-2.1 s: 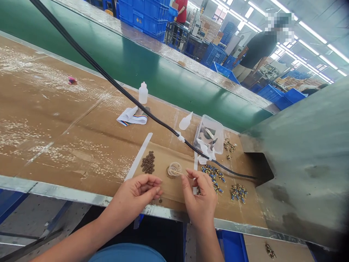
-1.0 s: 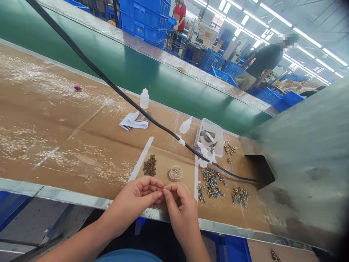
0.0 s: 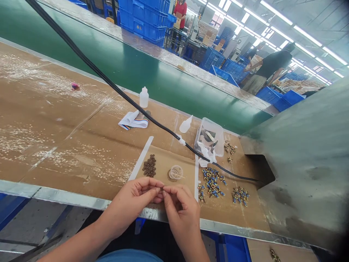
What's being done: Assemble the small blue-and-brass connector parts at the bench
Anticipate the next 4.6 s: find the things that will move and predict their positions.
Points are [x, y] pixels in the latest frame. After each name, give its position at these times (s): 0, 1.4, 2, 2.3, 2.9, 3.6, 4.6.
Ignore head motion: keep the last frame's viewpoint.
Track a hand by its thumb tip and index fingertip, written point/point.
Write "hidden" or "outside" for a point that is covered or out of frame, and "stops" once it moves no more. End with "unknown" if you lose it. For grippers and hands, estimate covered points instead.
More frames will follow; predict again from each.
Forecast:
wooden toothpick: [178, 175] [178, 175] [177, 175] [177, 175] [178, 176] [179, 177] [171, 191]
right hand: [167, 194]/[162, 192] [187, 190]/[186, 187] [182, 180]/[180, 178] [184, 181]/[181, 179] [184, 180]/[181, 179] [188, 180]/[186, 181] [183, 194]/[179, 196]

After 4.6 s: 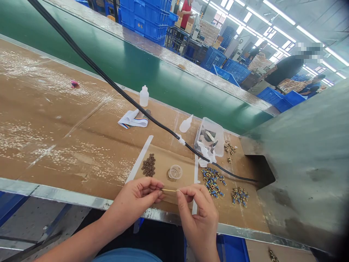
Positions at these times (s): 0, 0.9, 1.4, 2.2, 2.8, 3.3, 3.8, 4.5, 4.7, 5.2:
wooden toothpick: [170, 191] [170, 190] [169, 190] [172, 188] [170, 189] [176, 186] [182, 180] [178, 175] stops
right hand: [182, 194]/[178, 196] [182, 193]/[178, 196] [181, 193]/[177, 196] [185, 193]/[181, 194] [181, 193]/[177, 195] [188, 190]/[186, 193] [194, 185]/[191, 186] [215, 198]/[213, 197] [210, 197]/[207, 196] [200, 201]/[198, 198]

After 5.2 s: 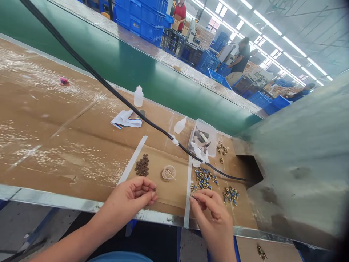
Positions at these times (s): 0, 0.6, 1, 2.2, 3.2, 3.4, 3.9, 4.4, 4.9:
blue-and-brass connector: [193, 195] [158, 194] [158, 193] [160, 196] [164, 195] [163, 194] [163, 194] [164, 194] [173, 196]
right hand: [192, 201]/[190, 198] [165, 200]/[160, 196] [166, 201]/[162, 195] [168, 199]/[166, 196] [169, 197]/[168, 195] [169, 197]/[168, 195] [168, 197]/[168, 195] [168, 197]/[168, 195] [177, 198]/[176, 197]

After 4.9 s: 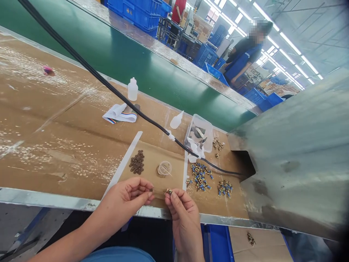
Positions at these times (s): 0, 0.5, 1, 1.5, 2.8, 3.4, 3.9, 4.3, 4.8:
blue-and-brass connector: [168, 191] [171, 190] [171, 192] [190, 180] [174, 159] stops
blue-and-brass connector: hidden hidden hidden hidden [187, 182] [186, 183] [182, 188] [167, 193] [165, 194]
right hand: [173, 194]/[172, 192] [176, 193]/[176, 192] [176, 193]/[176, 194] [192, 186]/[189, 184] [192, 185]/[188, 184] [191, 186]/[188, 187] [186, 193]/[183, 189] [170, 198]/[169, 197] [169, 200]/[168, 198]

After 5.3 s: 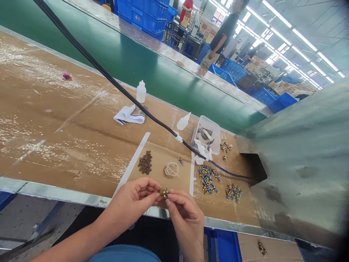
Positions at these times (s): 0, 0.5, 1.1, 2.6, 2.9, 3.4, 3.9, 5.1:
blue-and-brass connector: [165, 193] [165, 192] [163, 192] [160, 195] [160, 195] [160, 192] [160, 191] [158, 189]
right hand: [170, 203]/[168, 199] [170, 201]/[170, 196] [168, 202]/[166, 198] [166, 210]/[159, 204] [165, 213]/[157, 203] [168, 205]/[158, 199] [169, 201]/[161, 197] [166, 205]/[158, 193]

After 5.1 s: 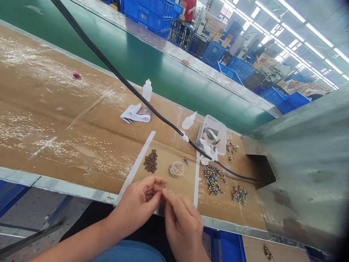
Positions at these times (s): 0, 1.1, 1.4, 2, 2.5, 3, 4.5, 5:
left hand: [163, 192]/[167, 184] [164, 193]/[168, 182] [163, 193]/[168, 183] [164, 192]/[168, 181] [164, 194]/[169, 182] [164, 193]/[168, 181] [163, 199]/[172, 193] [163, 198]/[172, 194]
right hand: [171, 203]/[163, 192] [171, 201]/[163, 192] [169, 203]/[160, 194] [172, 200]/[167, 192] [172, 198]/[167, 191] [172, 196]/[167, 192] [174, 198]/[170, 200] [174, 200]/[167, 205]

